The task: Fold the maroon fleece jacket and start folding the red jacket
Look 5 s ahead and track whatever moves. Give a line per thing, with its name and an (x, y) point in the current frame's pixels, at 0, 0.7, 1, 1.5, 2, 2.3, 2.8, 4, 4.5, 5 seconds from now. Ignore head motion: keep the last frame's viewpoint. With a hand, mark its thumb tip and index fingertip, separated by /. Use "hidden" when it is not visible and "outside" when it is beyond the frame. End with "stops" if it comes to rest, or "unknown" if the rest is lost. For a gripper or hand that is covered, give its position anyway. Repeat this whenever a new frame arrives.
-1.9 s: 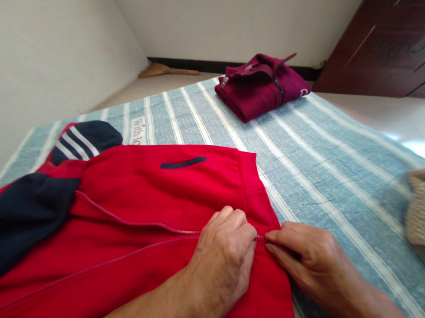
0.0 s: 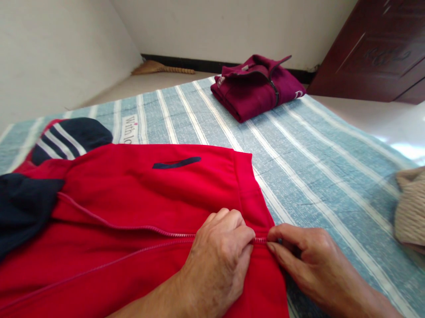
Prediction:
left hand: (247, 238)/(252, 252) (247, 239)/(252, 252) (247, 239)/(252, 253) (247, 239)/(253, 251) (247, 239)/(253, 253) (246, 239)/(254, 251) (250, 238)/(256, 253) (258, 237)/(258, 253) stops
right hand: (270, 244)/(269, 260) (278, 246)/(278, 253) (276, 245)/(277, 255) (274, 246)/(281, 258) (269, 241)/(273, 261) (268, 240)/(275, 262) (268, 240)/(273, 261) (269, 238)/(272, 258) (271, 242)/(271, 259) (274, 245)/(273, 262)

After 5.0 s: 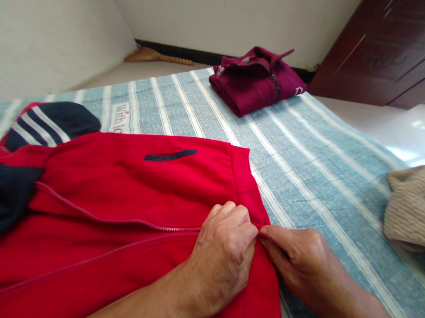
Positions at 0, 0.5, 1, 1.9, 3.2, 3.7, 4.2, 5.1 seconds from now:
left hand: (251, 232)/(251, 249) (251, 233)/(248, 250) (239, 233)/(242, 248) (240, 234)/(245, 248) (243, 231)/(243, 242) (242, 232)/(244, 243) (243, 231)/(243, 243) (234, 224)/(238, 239)
right hand: (267, 241)/(265, 258) (267, 240)/(267, 259) (264, 241)/(262, 256) (261, 236)/(268, 256) (256, 230)/(262, 241) (258, 233)/(266, 246) (255, 231)/(263, 241) (261, 226)/(270, 244)

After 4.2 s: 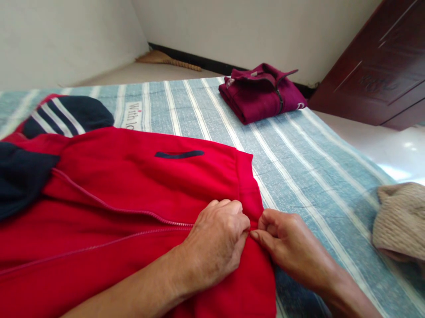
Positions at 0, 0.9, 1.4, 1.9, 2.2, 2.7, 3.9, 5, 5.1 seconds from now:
left hand: (244, 230)/(243, 242) (237, 222)/(239, 237) (234, 210)/(238, 223) (232, 213)/(240, 223) (233, 213)/(240, 225) (235, 216)/(239, 229) (245, 238)/(240, 247) stops
right hand: (255, 232)/(262, 242) (261, 227)/(268, 244) (261, 229)/(270, 241) (258, 230)/(258, 223) (259, 230)/(259, 220) (261, 232)/(263, 219) (253, 249)/(255, 226) (253, 249)/(258, 228) (254, 246)/(257, 226)

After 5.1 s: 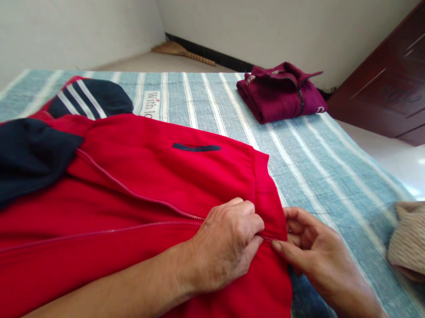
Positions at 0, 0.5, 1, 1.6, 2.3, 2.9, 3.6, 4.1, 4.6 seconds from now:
left hand: (260, 236)/(253, 243) (263, 237)/(257, 241) (263, 235)/(258, 241) (262, 235)/(256, 242) (248, 238)/(247, 244) (239, 239)/(234, 248) (237, 230)/(236, 244) (238, 231)/(234, 245) (239, 234)/(236, 247)
right hand: (269, 245)/(272, 225) (269, 243)/(271, 223) (265, 251)/(266, 222) (274, 235)/(270, 220) (272, 239)/(270, 213) (276, 237)/(273, 212) (270, 242)/(262, 250) (264, 236)/(260, 249) (263, 238)/(259, 249)

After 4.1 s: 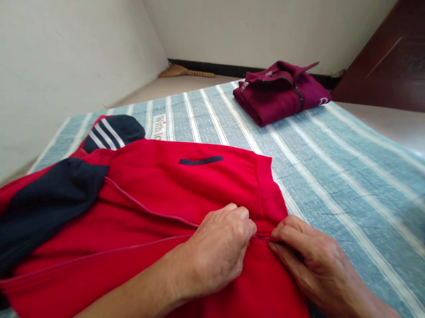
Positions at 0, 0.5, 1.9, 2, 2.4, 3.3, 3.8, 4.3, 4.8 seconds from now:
red jacket with navy sleeves: (167, 221) (167, 220) (167, 219) (167, 220) (165, 222) (166, 245) (176, 247) (185, 231) (173, 244)
left hand: (247, 238)/(245, 253) (248, 241)/(246, 255) (244, 236)/(244, 246) (243, 235)/(243, 245) (243, 235)/(240, 242) (289, 314)/(268, 249) outside/(270, 258) unknown
right hand: (275, 242)/(273, 255) (274, 245)/(272, 256) (270, 237)/(272, 250) (270, 237)/(272, 250) (275, 231)/(276, 245) (278, 234)/(292, 245) (277, 235)/(291, 248) (277, 238)/(292, 251) (276, 245)/(292, 257)

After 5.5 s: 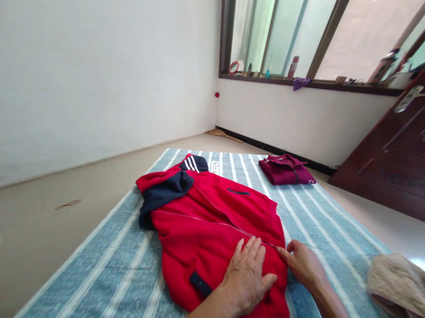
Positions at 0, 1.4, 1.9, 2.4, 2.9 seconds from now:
left hand: (276, 279)/(267, 247) (151, 205)/(152, 206) (106, 230)/(105, 229) (167, 217)/(160, 223) (169, 213)/(162, 223)

